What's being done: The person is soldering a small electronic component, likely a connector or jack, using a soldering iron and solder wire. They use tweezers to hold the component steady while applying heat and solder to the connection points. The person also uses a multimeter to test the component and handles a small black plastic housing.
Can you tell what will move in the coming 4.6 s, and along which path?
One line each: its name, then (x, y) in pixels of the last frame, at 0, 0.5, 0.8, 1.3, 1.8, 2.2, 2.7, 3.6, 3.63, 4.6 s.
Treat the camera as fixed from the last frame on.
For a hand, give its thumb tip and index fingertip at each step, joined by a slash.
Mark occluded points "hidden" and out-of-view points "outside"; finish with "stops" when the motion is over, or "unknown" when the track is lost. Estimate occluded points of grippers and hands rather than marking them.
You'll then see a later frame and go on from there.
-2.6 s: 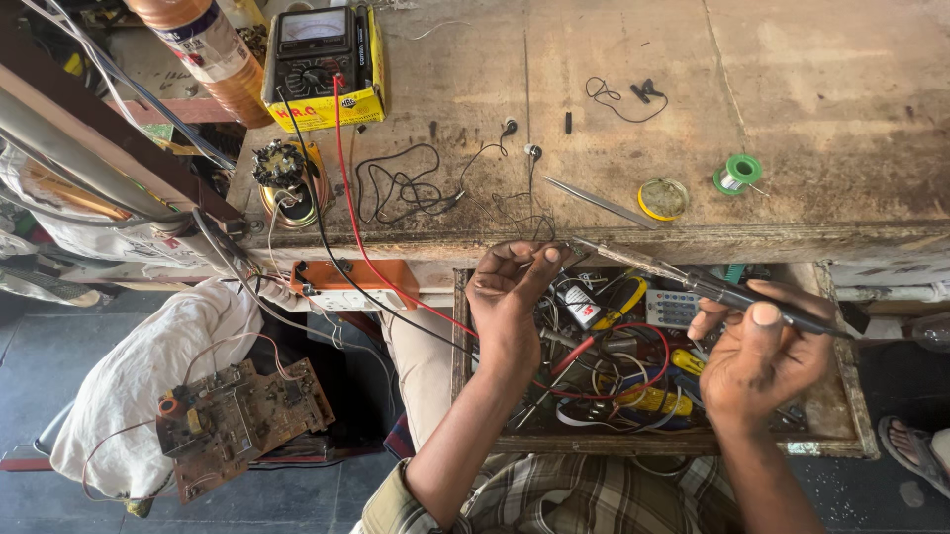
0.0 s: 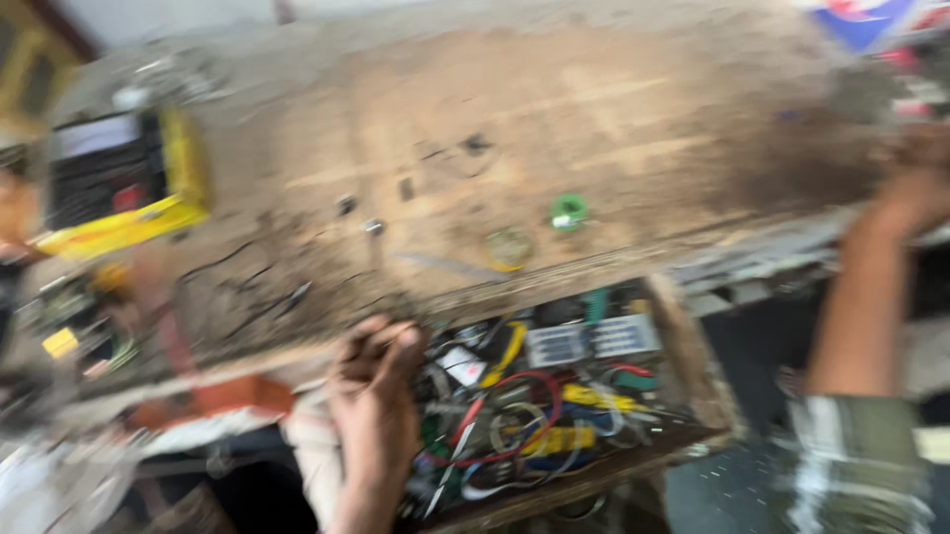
metal tweezers: (453, 267) (453, 267) (442, 269) (431, 273) (447, 315) (451, 316) (466, 318) (462, 342) stops
black earphones with small green circuit board: (401, 314) (431, 322) (427, 320) (408, 311) (415, 313) (420, 314) (420, 321) (418, 329) stops
left hand: (406, 342)/(384, 321) (436, 339)/(417, 315) (435, 341)/(419, 316) (415, 343)/(414, 306) (414, 343)/(416, 312) (416, 341)/(420, 307) (412, 341)/(413, 322) (408, 341)/(400, 337) stops

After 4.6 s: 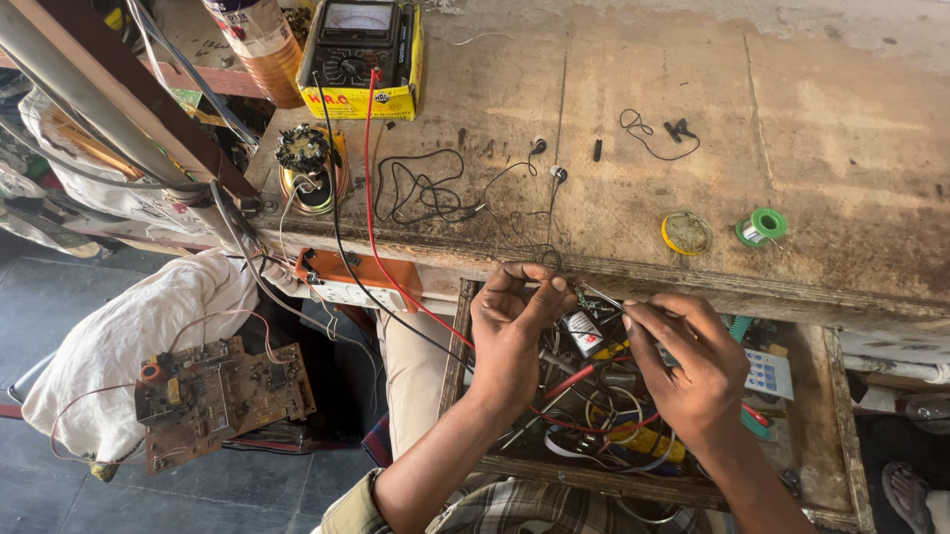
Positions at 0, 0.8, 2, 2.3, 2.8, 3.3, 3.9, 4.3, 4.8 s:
metal tweezers: (615, 303) (617, 301) (611, 303) (617, 303) (621, 300) (614, 303) (615, 301) (620, 300) (691, 311)
right hand: (632, 323)/(633, 302) (633, 323)/(635, 303) (637, 325)/(626, 309) (636, 322)/(631, 309) (638, 321)/(635, 307) (635, 320)/(633, 302) (641, 319)/(635, 300) (642, 318)/(639, 297) (686, 339)/(703, 302)

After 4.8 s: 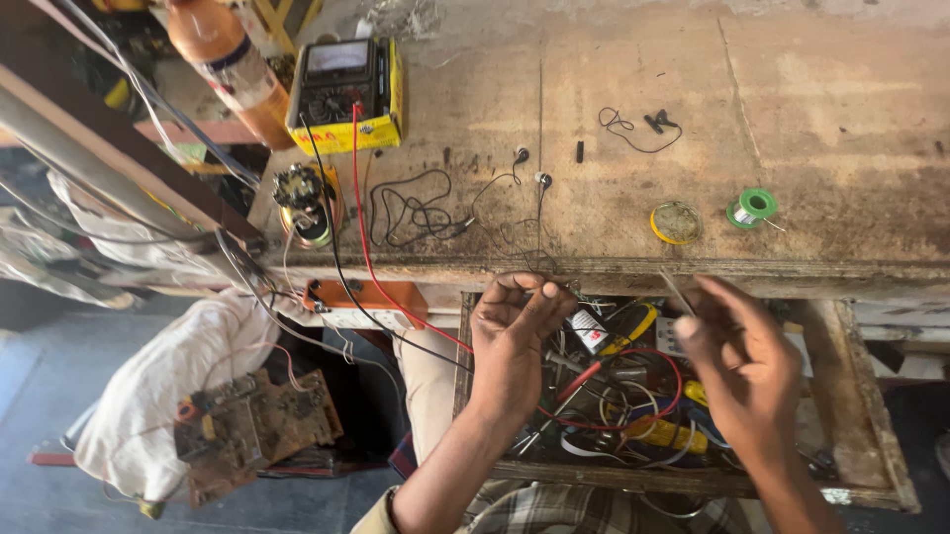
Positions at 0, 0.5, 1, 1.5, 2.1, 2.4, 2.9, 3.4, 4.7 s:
metal tweezers: (681, 298) (626, 299) (613, 278) (634, 201) (623, 266) (630, 274) (641, 273) (646, 273) (603, 364)
black earphones with small green circuit board: (558, 285) (570, 284) (555, 271) (586, 200) (576, 250) (579, 258) (586, 264) (590, 271) (574, 275)
left hand: (547, 291)/(535, 283) (543, 295)/(535, 280) (531, 279)/(522, 265) (512, 232)/(516, 234) (545, 254)/(561, 264) (545, 259)/(565, 271) (557, 271)/(568, 281) (555, 274)/(561, 284) (540, 280)/(543, 288)
right hand: (679, 326)/(691, 287) (591, 302)/(598, 281) (573, 293)/(573, 280) (599, 218)/(597, 197) (605, 261)/(594, 239) (605, 271)/(597, 249) (606, 276)/(604, 258) (622, 274)/(613, 244) (588, 346)/(600, 329)

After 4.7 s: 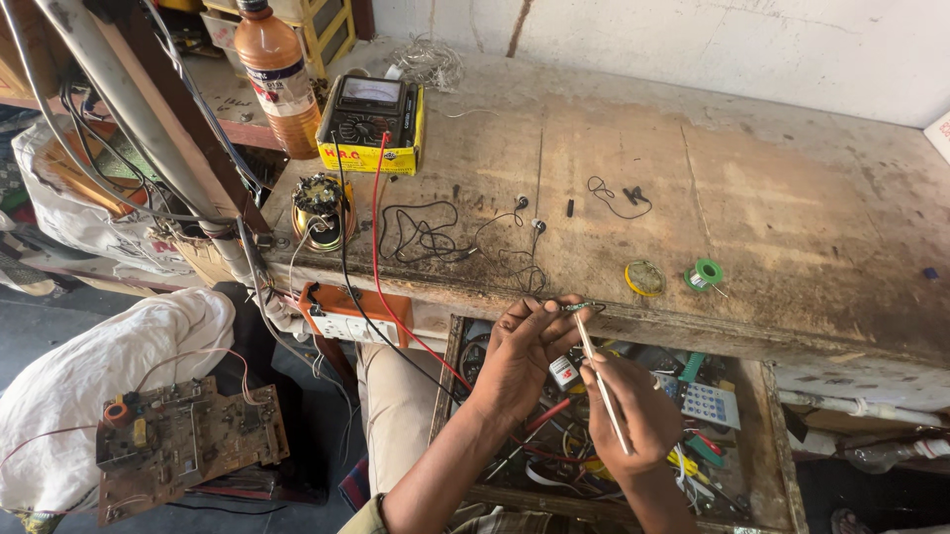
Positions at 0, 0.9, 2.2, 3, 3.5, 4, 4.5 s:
metal tweezers: (600, 383) (594, 374) (603, 375) (648, 337) (626, 344) (620, 347) (640, 333)
left hand: (545, 307)/(547, 314) (551, 309)/(547, 320) (554, 310)/(551, 321) (550, 309)/(554, 311) (555, 311)/(571, 310) (556, 311)/(572, 312) (564, 316)/(570, 319)
right hand: (585, 367)/(601, 350) (579, 365)/(590, 347) (589, 366)/(599, 347) (629, 354)/(640, 328) (590, 339)/(608, 312) (591, 338)/(603, 315) (604, 330)/(618, 307)

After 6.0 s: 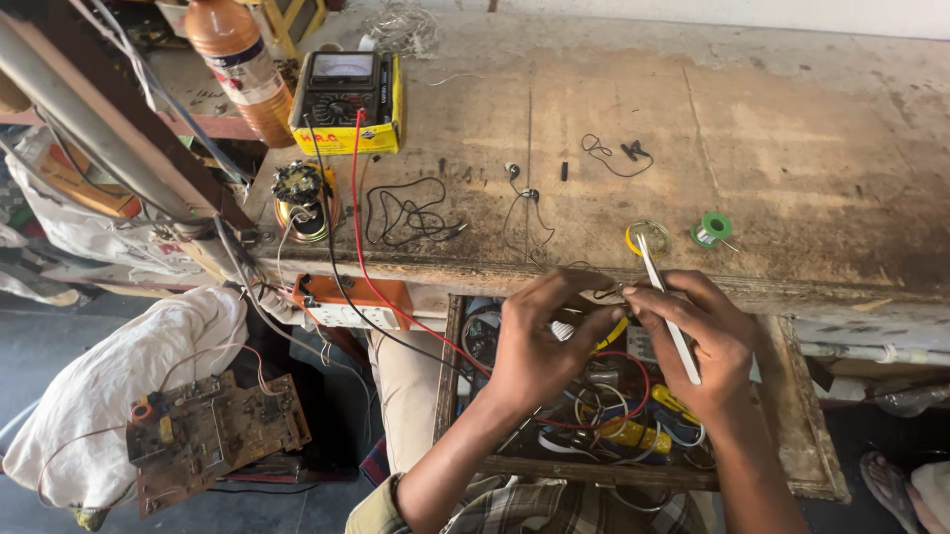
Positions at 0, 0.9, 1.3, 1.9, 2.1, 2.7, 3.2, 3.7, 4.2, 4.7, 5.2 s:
metal tweezers: (668, 309) (662, 311) (660, 313) (670, 310) (672, 312) (681, 307) (686, 310) (692, 309) (688, 313) (695, 316) (701, 314)
black earphones with small green circuit board: (612, 294) (616, 298) (614, 298) (616, 302) (616, 304) (619, 306) stops
left hand: (611, 313)/(604, 284) (598, 305)/(612, 298) (598, 304)/(614, 300) (597, 310)/(610, 302) (599, 310)/(610, 305) (602, 314)/(610, 309) stops

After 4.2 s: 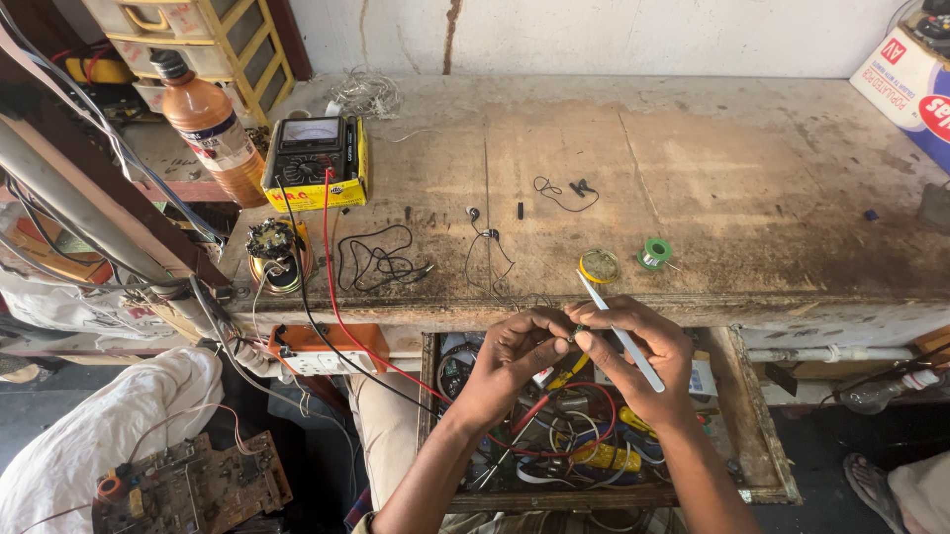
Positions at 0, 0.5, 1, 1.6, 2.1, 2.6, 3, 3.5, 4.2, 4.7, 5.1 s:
metal tweezers: (620, 331) (626, 333) (631, 331) (633, 330) (637, 331) (677, 344) (685, 395) stops
black earphones with small green circuit board: (572, 335) (573, 335) (575, 334) (571, 335) (572, 335) (568, 330) (569, 326) (562, 327) stops
left hand: (563, 346)/(567, 339) (558, 345)/(564, 337) (561, 345)/(567, 337) (556, 340)/(569, 334) (554, 337)/(571, 338) (546, 334)/(559, 335) (545, 331)/(556, 334) (540, 334)/(553, 335) (541, 334)/(555, 335) (533, 330)/(546, 331) (535, 330)/(548, 330)
right hand: (583, 340)/(585, 322) (587, 339)/(587, 322) (589, 336)/(590, 320) (591, 340)/(589, 322) (594, 339)/(589, 321) (648, 344)/(640, 314) (695, 420)/(662, 368) outside outside outside outside

